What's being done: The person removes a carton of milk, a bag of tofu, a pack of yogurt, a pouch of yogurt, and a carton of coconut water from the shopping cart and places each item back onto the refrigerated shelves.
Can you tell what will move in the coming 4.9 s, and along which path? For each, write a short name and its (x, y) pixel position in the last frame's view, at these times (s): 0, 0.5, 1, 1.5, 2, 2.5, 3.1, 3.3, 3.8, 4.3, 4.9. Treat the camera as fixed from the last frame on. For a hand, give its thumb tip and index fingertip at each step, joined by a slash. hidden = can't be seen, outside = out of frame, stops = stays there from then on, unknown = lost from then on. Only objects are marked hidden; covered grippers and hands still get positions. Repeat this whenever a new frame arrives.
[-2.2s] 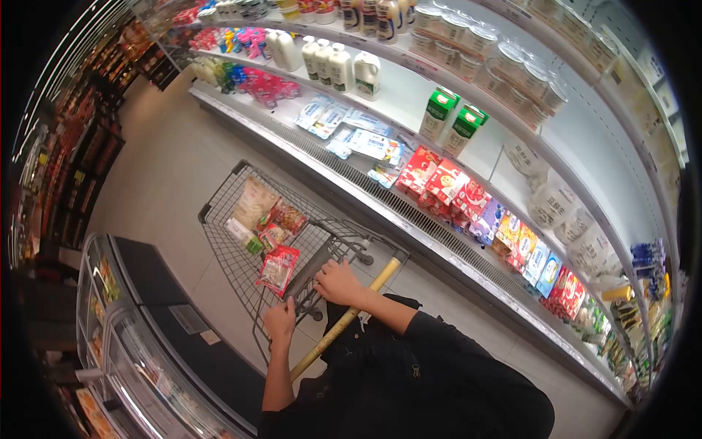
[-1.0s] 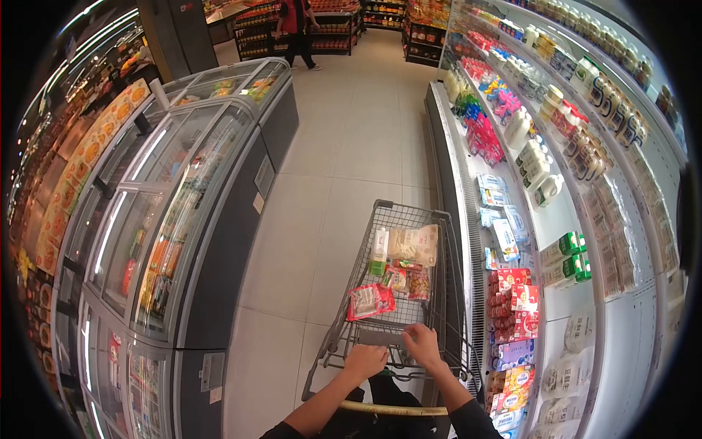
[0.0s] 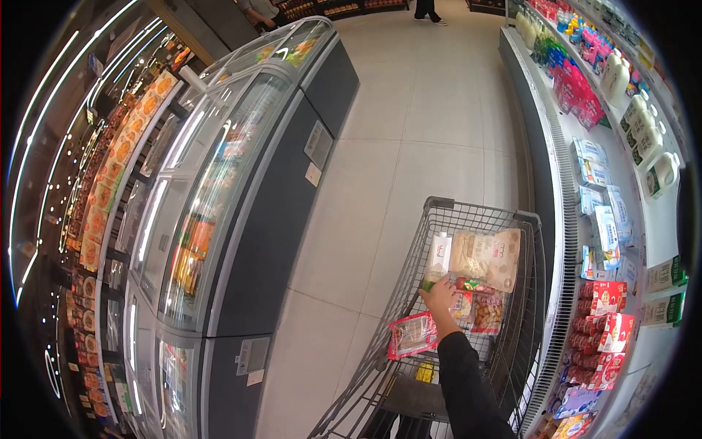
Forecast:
wire shopping cart with yellow handle: (461, 318) (452, 322) (450, 320) (454, 336) stops
white and green coconut water carton: (438, 261) (432, 265) (435, 274) (393, 359) outside hidden hidden hidden hidden hidden hidden
left hand: outside (399, 437)/(398, 428) (401, 438)/(397, 435) (371, 431)/(369, 401) outside unknown
right hand: (420, 291)/(450, 274) (415, 292)/(442, 278) (432, 293)/(434, 286) outside/(418, 401) outside unknown

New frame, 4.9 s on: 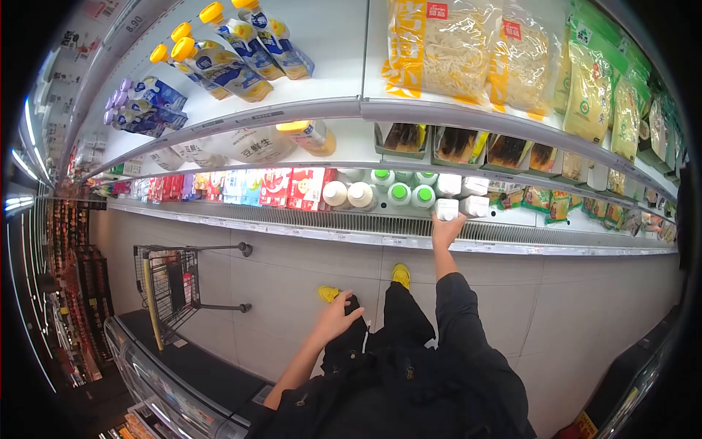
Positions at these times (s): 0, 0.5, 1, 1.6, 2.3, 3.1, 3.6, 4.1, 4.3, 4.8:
wire shopping cart with yellow handle: (168, 285) (168, 285) (168, 285) (168, 285) (161, 279) (152, 272) (157, 268) (150, 263) (148, 262) (142, 258)
left hand: (362, 309)/(349, 291) (331, 315)/(328, 302) (248, 310)/(251, 297) (161, 337)/(158, 334) (152, 324)/(159, 331) (129, 299)/(130, 299) (132, 294)/(137, 296) (128, 289)/(131, 291) (126, 287)/(129, 289) (120, 278)/(122, 279)
right hand: (435, 213)/(456, 213) (417, 254)/(425, 250) (332, 276)/(338, 274) (191, 285)/(193, 281) (142, 301)/(147, 294) (128, 286)/(127, 280) (130, 269)/(133, 268) (126, 268)/(131, 264) (123, 265)/(127, 262) (118, 257)/(121, 254)

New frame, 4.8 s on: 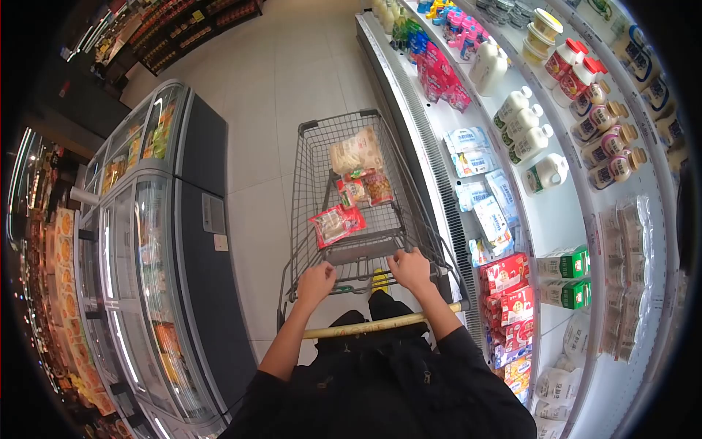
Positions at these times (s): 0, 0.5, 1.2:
wire shopping cart with yellow handle: (353, 209) (349, 163) (338, 115)
left hand: (335, 272)/(331, 272) (318, 209)/(317, 212) (308, 134)/(306, 138)
right hand: (389, 258)/(397, 261) (379, 199)/(386, 204) (362, 126)/(369, 130)

